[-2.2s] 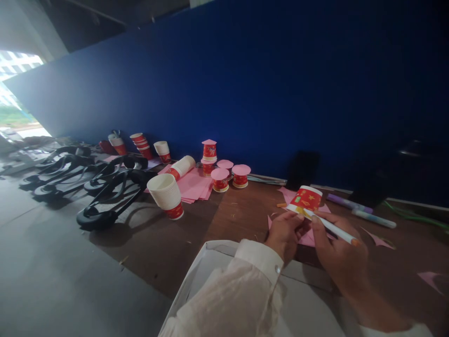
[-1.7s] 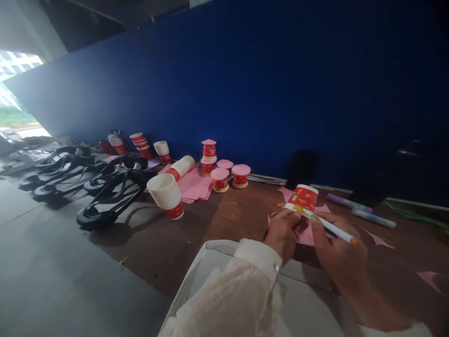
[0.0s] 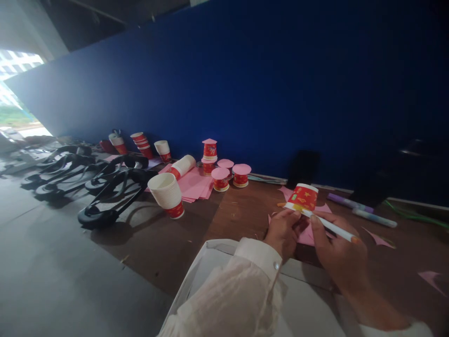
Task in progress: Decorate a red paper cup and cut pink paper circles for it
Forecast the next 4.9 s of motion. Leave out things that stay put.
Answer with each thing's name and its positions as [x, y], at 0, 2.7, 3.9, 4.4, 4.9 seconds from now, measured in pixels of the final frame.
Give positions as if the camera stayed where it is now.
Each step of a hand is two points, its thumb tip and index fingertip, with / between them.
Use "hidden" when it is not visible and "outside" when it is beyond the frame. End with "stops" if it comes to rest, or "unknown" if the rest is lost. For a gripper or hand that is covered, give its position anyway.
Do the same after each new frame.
red patterned paper cup: [302, 198] hidden [291, 204] [298, 208] [300, 208]
white marker with orange end: [330, 227] hidden [339, 223] [336, 228] [330, 225]
right hand: [313, 217]/[310, 214] [310, 217]/[311, 214] [325, 214]/[327, 199] [320, 218]/[317, 204] [317, 217]/[313, 204]

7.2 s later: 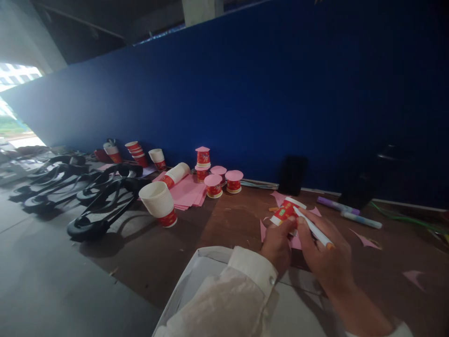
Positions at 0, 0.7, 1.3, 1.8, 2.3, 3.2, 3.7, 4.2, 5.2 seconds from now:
white marker with orange end: [313, 228] [311, 229] [310, 231] [307, 231] [322, 232] [318, 229] stops

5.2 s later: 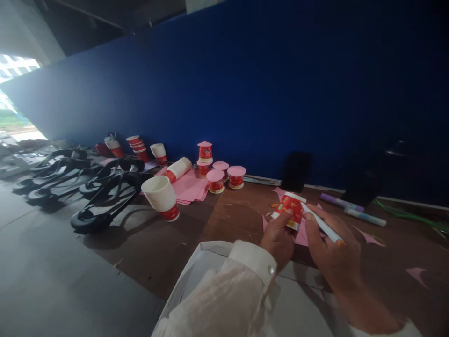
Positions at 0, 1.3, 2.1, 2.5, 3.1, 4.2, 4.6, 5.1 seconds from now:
white marker with orange end: [323, 225] [322, 226] [325, 228] [315, 227] [314, 227] [316, 226] stops
right hand: [309, 216]/[308, 205] [307, 217]/[304, 210] [308, 218]/[304, 209] [300, 220]/[296, 209] [300, 219]/[296, 209] [304, 218]/[300, 209] stops

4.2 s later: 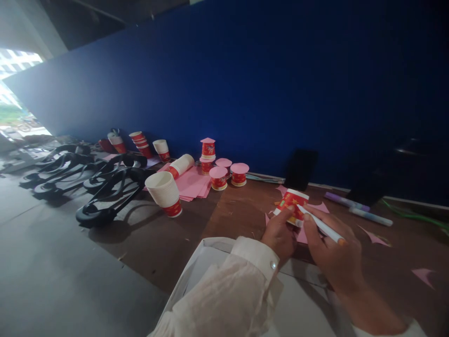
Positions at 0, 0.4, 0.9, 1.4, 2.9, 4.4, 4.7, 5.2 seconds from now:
white marker with orange end: [321, 225] [323, 225] [323, 225] [333, 227] [330, 224] [325, 223] [324, 224] [340, 226]
right hand: [308, 217]/[304, 207] [308, 216]/[304, 207] [309, 215]/[305, 206] [316, 216]/[312, 203] [314, 214]/[312, 204] [310, 215]/[307, 207] [309, 215]/[306, 208] [324, 215]/[320, 204]

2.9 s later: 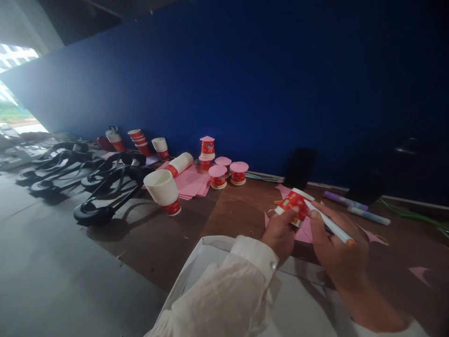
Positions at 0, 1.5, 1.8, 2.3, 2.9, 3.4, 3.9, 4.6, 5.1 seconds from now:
white marker with orange end: [329, 223] [324, 222] [323, 223] [340, 225] [332, 224] stops
left hand: [301, 206]/[294, 202] [299, 205]/[291, 203] [299, 205]/[291, 203] [296, 205]/[290, 203] [305, 208]/[297, 204] [308, 209]/[302, 204] [306, 208]/[299, 204] [302, 207]/[293, 202] [299, 206]/[292, 202]
right hand: [313, 212]/[312, 203] [310, 214]/[307, 206] [309, 214]/[306, 207] [324, 214]/[320, 203] [315, 213]/[313, 206] stops

